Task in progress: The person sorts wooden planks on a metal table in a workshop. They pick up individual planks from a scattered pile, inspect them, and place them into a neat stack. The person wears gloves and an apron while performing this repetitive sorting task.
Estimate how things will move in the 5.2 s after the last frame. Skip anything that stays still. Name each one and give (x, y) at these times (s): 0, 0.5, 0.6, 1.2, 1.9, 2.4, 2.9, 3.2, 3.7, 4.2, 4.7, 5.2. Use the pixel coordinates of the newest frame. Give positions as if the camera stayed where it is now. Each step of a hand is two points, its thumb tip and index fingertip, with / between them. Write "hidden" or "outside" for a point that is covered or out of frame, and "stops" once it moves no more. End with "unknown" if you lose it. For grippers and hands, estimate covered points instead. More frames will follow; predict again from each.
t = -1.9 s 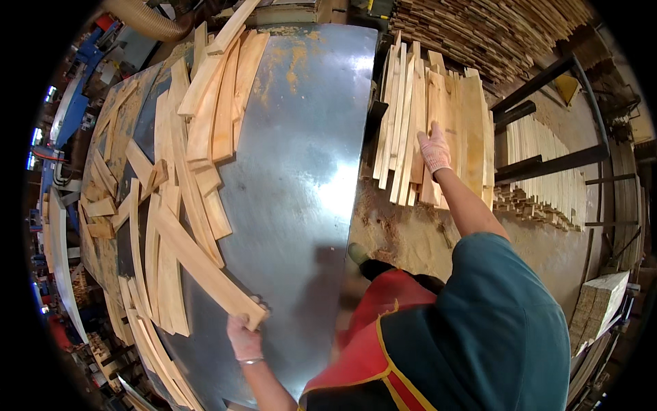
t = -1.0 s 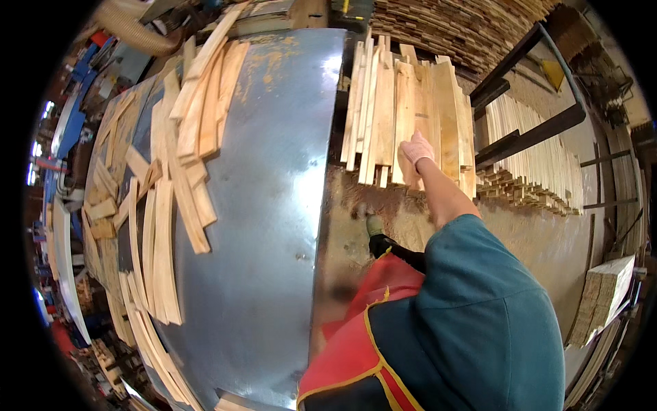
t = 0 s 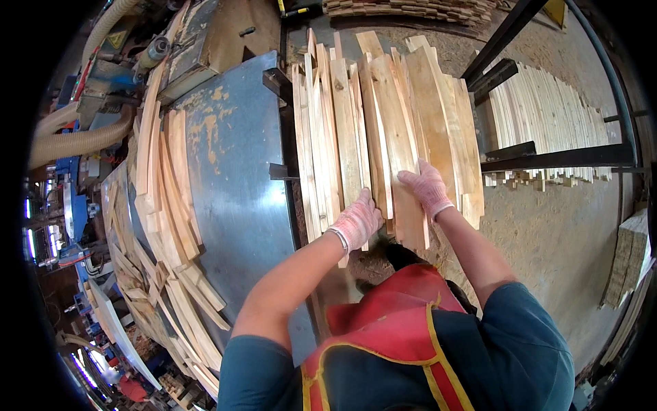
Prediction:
long narrow plank: (185, 282) (185, 282) (185, 282) (185, 282) (185, 282) (245, 364) outside (316, 403) (316, 403) (316, 403) hidden hidden
bundle of pale planks: (201, 327) (201, 327) (201, 327) (201, 327) (201, 327) (201, 327) (201, 327) (205, 300) (224, 326) (294, 377) (315, 400) outside
left hand: (363, 229)/(374, 217) (359, 220)/(365, 212) (357, 220)/(365, 211) (366, 225)/(345, 196) (223, 308)/(201, 319) (284, 385)/(280, 384) (333, 410)/outside (296, 371)/(287, 378) (296, 368)/(290, 374) outside outside outside
right hand: (399, 174)/(417, 161) (389, 169)/(406, 158) (382, 167)/(398, 158) (367, 160)/(374, 134) (425, 151)/(425, 131) (285, 287)/(272, 272) (207, 321)/(197, 314) (188, 289)/(173, 277) (217, 310)/(207, 319) (288, 391)/(288, 380) (302, 407)/(300, 396) outside

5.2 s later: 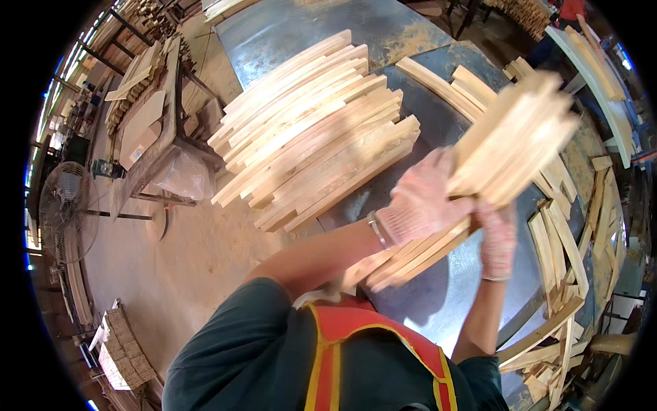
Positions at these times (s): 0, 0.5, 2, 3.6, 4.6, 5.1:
bundle of pale planks: (470, 187) (397, 211) (389, 206) hidden hidden hidden
long pale planks: (489, 129) (489, 129) (489, 129) (479, 141) (332, 92) (341, 90)
left hand: (470, 207)/(445, 148) (358, 211)/(376, 190) (268, 133)/(281, 131) (407, 82)/(422, 72) (275, 168)/(284, 139) (344, 133)/(360, 105)
right hand: (481, 201)/(496, 181) (398, 247)/(408, 231) (376, 221)/(399, 216) (518, 169)/(516, 175) (289, 146)/(292, 149) (506, 199)/(509, 206)

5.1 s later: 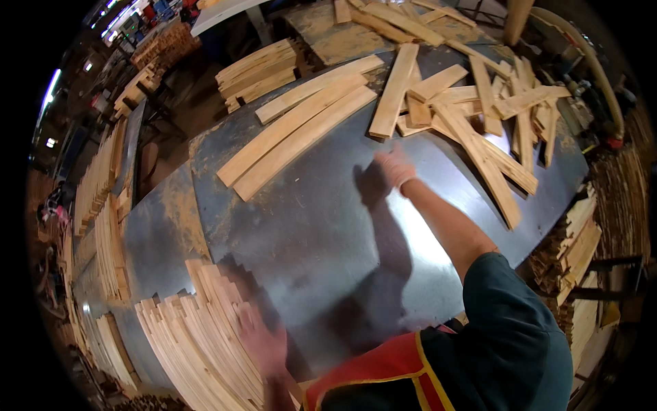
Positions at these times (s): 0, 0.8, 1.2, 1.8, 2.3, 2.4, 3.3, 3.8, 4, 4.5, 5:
pair of long planks: (298, 132) (327, 123) (341, 238) (262, 327) (270, 335) (270, 335) (270, 335) hidden hidden hidden hidden
knotted plank: (393, 90) (399, 110) (431, 159) (431, 159) (431, 159) (431, 159) (399, 186) (429, 183) (433, 155) (460, 141) (460, 141)
long tan plank: (479, 162) (479, 162) (479, 162) (479, 162) (479, 162) (479, 162) (479, 162) (479, 162) (479, 162) (438, 271) (429, 276)
medium tan plank: (493, 156) (493, 156) (493, 156) (493, 156) (493, 156) (493, 156) (493, 156) (493, 156) (493, 156) (493, 156) (456, 256)
left hand: (279, 323)/(253, 303) (280, 202)/(267, 169) (351, 325)/(336, 303) (324, 371)/(293, 358) (404, 280)/(379, 259) (408, 277)/(385, 251) (402, 324)/(379, 299) (411, 317)/(390, 293) (416, 299)/(392, 279) (440, 285)/(416, 266) (409, 308)/(385, 288)
right hand: (377, 157)/(384, 152) (402, 180)/(397, 178) (342, 299)/(346, 290) (301, 346)/(296, 330) (425, 199)/(416, 176) (421, 172)/(410, 147) (424, 196)/(424, 186) (450, 258)/(464, 224) (461, 223)/(467, 187) (456, 215)/(444, 186) (456, 260)/(450, 240)

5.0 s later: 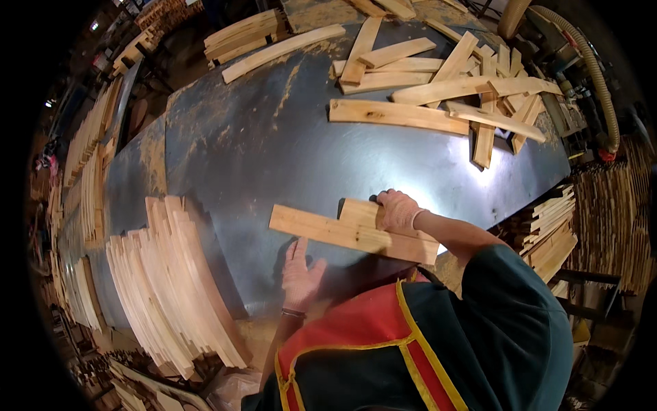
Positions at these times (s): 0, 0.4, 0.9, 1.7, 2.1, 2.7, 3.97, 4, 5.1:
knotted plank: (398, 114) (398, 114) (398, 114) (371, 174) (393, 154) (363, 165) (347, 187) (348, 185) (386, 77)
long tan plank: (351, 235) (337, 225) (308, 151) (214, 235) (219, 261) (219, 261) hidden hidden hidden
medium tan plank: (385, 220) (403, 236) (318, 198) (228, 274) (226, 290) hidden hidden hidden hidden
short knotted plank: (497, 120) (497, 120) (497, 120) (497, 120) (497, 120) (485, 136) (363, 166) (363, 166) (386, 102)
left hand: (322, 263)/(302, 239) (343, 285)/(325, 261) (320, 214)/(317, 207) (255, 316)/(238, 309) (264, 286)/(237, 270) (393, 184)/(373, 157) (350, 195)/(354, 189) (353, 193)/(355, 186) (420, 107)/(395, 95)
right hand: (381, 222)/(378, 203) (390, 250)/(379, 220) (359, 161)/(356, 142) (376, 189)/(366, 190) (415, 197)/(418, 170) (481, 147)/(477, 133) (397, 143)/(402, 131) (387, 142)/(393, 132) (396, 129)/(388, 123)

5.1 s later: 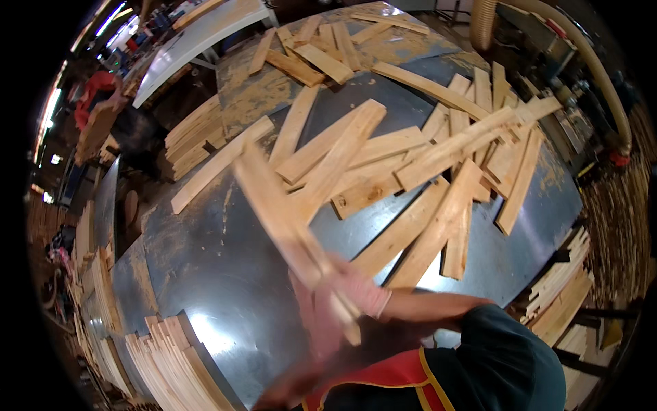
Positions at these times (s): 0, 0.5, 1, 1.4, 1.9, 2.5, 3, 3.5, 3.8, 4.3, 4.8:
knotted plank: (287, 231) (302, 39) hidden hidden hidden hidden hidden hidden hidden hidden hidden
grain-streaked plank: hidden (420, 168) (336, 238) (327, 264) (303, 38) hidden hidden hidden hidden hidden hidden
short pale plank: hidden hidden hidden hidden (350, 202) (345, 293) (215, 353) hidden hidden hidden hidden
smooth long plank: (398, 231) (398, 231) (398, 231) (398, 231) (398, 231) (377, 275) (382, 287) (262, 335) (261, 320) (246, 376) (223, 403)
wide dark-knotted plank: hidden hidden hidden hidden hidden hidden hidden (332, 215) (343, 204) (302, 300) (301, 318)
left hand: (325, 277)/(302, 254) (336, 204)/(315, 180) (323, 315)/(330, 308) (342, 352)/(349, 343) (345, 330)/(340, 313) (332, 337)/(321, 320) (229, 383)/(220, 379) (261, 375)/(235, 367) (281, 347)/(254, 331) (256, 387)/(246, 379) (258, 396)/(234, 393)
right hand: (323, 276)/(324, 255) (380, 209)/(365, 183) (340, 294)/(327, 269) (333, 322)/(326, 288) (358, 178)/(352, 140) (388, 279)/(395, 257) (366, 313)/(365, 306) (337, 241)/(327, 220) (348, 200)/(335, 187) (286, 281)/(285, 293) (328, 357)/(318, 343)

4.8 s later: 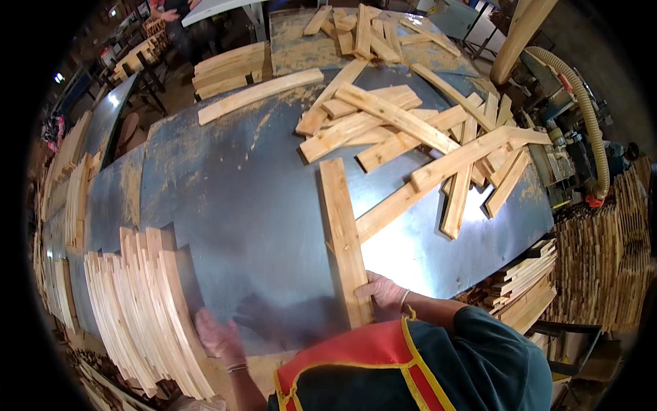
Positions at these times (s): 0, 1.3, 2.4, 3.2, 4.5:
reddish tan plank: (390, 209) (396, 207) (402, 201) stops
wide dark-knotted plank: (345, 241) (270, 267) hidden hidden hidden
narrow knotted planks: (459, 185) (459, 185) (466, 174) (288, 249) (381, 216)
light wooden plank: hidden (373, 137) (362, 130) (279, 238) (350, 212)
left hand: (229, 325)/(202, 310) (262, 318)/(257, 318) (319, 190)/(301, 155) (299, 285)/(278, 271) (340, 239)/(333, 225)
right hand: (358, 292)/(345, 277) (373, 228)/(366, 203) (444, 207)/(467, 196) (309, 321)/(302, 301) (373, 231)/(379, 214)

